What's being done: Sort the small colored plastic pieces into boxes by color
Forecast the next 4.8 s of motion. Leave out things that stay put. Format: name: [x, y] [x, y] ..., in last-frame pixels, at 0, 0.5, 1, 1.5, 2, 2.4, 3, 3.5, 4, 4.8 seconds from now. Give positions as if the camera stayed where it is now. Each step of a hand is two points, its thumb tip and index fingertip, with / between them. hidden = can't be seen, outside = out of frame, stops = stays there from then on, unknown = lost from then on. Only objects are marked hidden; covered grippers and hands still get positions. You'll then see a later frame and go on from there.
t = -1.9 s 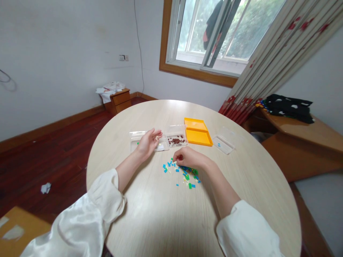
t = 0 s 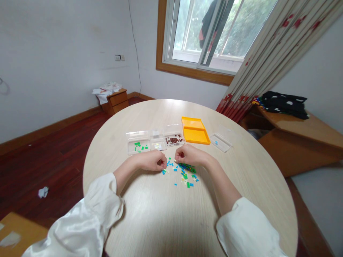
left hand: [160, 169]/[163, 172] [163, 164]/[165, 167] [166, 152]/[170, 151] [161, 143]/[164, 142] [160, 137]/[162, 134] [163, 141]/[165, 143] [165, 152]/[168, 151] [165, 152]/[168, 151] [168, 149]/[171, 153] [166, 148]/[170, 150]
right hand: [179, 161]/[178, 163] [177, 154]/[175, 157] [172, 149]/[169, 151] [174, 163]/[170, 166] [174, 171]/[169, 174] [171, 153]/[167, 155] [177, 170]/[179, 171] [174, 168]/[177, 170] [172, 150]/[172, 154] [183, 158]/[181, 161]

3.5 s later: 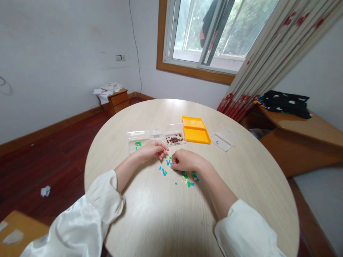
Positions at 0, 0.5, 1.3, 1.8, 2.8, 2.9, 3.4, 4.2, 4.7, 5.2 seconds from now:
right hand: [174, 167]/[177, 169] [173, 150]/[173, 153] [183, 158]/[182, 160] [181, 156]/[179, 158] [191, 159]/[190, 161] [191, 159]/[190, 161] [189, 157]/[188, 159] [188, 159]/[186, 162] [187, 162]/[184, 164] [177, 151]/[174, 154]

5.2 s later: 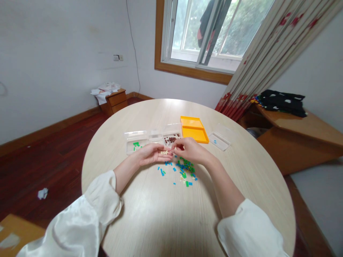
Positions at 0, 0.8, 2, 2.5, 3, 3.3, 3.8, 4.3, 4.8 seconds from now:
handful of cream plastic pieces: [163, 152] [164, 152] [163, 152] [164, 151] [164, 151] [163, 152] [163, 150] [158, 146] [158, 146]
left hand: [165, 149]/[171, 151] [164, 148]/[170, 150] [164, 148]/[171, 150] [165, 148]/[171, 149] [164, 148]/[170, 149] [164, 149]/[170, 150] [163, 145]/[169, 146] [160, 135]/[165, 135] [161, 137]/[165, 136]
right hand: [175, 151]/[172, 154] [189, 163]/[187, 165] [190, 164]/[187, 166] [190, 166]/[187, 168] [190, 166]/[187, 166] [188, 160]/[185, 163] [175, 142]/[170, 143] [178, 147]/[173, 149] [188, 163]/[185, 164]

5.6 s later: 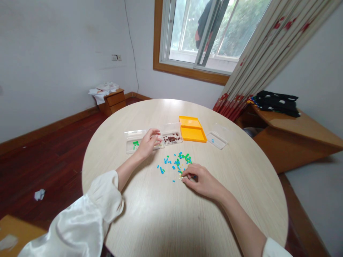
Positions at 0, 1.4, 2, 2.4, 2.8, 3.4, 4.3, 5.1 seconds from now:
pinch of cream plastic pieces: [181, 177] [181, 177] [182, 178] [182, 179] [182, 179] [181, 177] [183, 168] [167, 142]
left hand: [159, 135]/[159, 133] [182, 181]/[180, 180] [178, 176]/[179, 179] [181, 180]/[182, 180] [179, 179]/[181, 180] [176, 176]/[178, 179] [186, 168]/[185, 168] [170, 144]/[169, 143]
right hand: [184, 178]/[183, 180] [188, 180]/[185, 182] [187, 180]/[183, 181] [186, 180]/[183, 181] [186, 179]/[184, 182] [185, 178]/[182, 181] [185, 167]/[185, 171] [184, 166]/[183, 169]

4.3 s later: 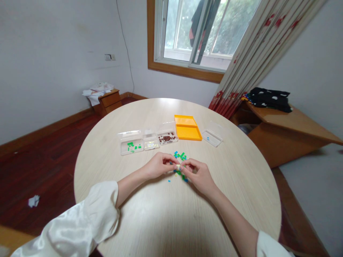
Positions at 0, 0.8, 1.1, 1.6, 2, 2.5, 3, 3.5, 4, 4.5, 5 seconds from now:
pinch of cream plastic pieces: [178, 167] [162, 142] [154, 142] hidden hidden hidden hidden hidden hidden hidden hidden
small cream plastic piece: hidden hidden hidden [176, 173] [175, 172] [177, 167] [174, 161] [174, 158] [180, 166] [172, 154] [154, 142]
left hand: [181, 168]/[180, 168] [164, 144]/[164, 143] [152, 142]/[156, 140] [158, 145]/[158, 147] [175, 170]/[174, 171] [177, 166]/[177, 169] [173, 162]/[174, 163] [173, 159]/[175, 159] [184, 166]/[180, 171] [174, 152]/[171, 157] [154, 142]/[155, 143]
right hand: [179, 166]/[180, 170] [179, 165]/[178, 169] [179, 170]/[176, 172] [180, 175]/[176, 176] [178, 174]/[176, 175] [179, 166]/[176, 167] [191, 161]/[187, 160] [190, 161]/[187, 163] [181, 164]/[179, 166] [186, 168]/[184, 169] [189, 176]/[188, 179]

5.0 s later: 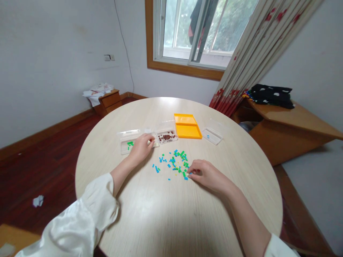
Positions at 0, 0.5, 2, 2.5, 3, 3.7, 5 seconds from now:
clear plastic box with green pieces: [129, 143] [129, 143] [129, 143] [126, 140] [121, 139] stops
small cream plastic piece: [188, 175] [184, 165] [154, 144] hidden hidden hidden hidden
left hand: [154, 141]/[155, 142] [163, 147]/[166, 145] [153, 143]/[152, 145] [142, 137]/[143, 139] [135, 134]/[137, 134] [151, 148]/[150, 129] [150, 148]/[151, 145]
right hand: [189, 175]/[188, 177] [184, 164]/[183, 168] [185, 158]/[182, 159] stops

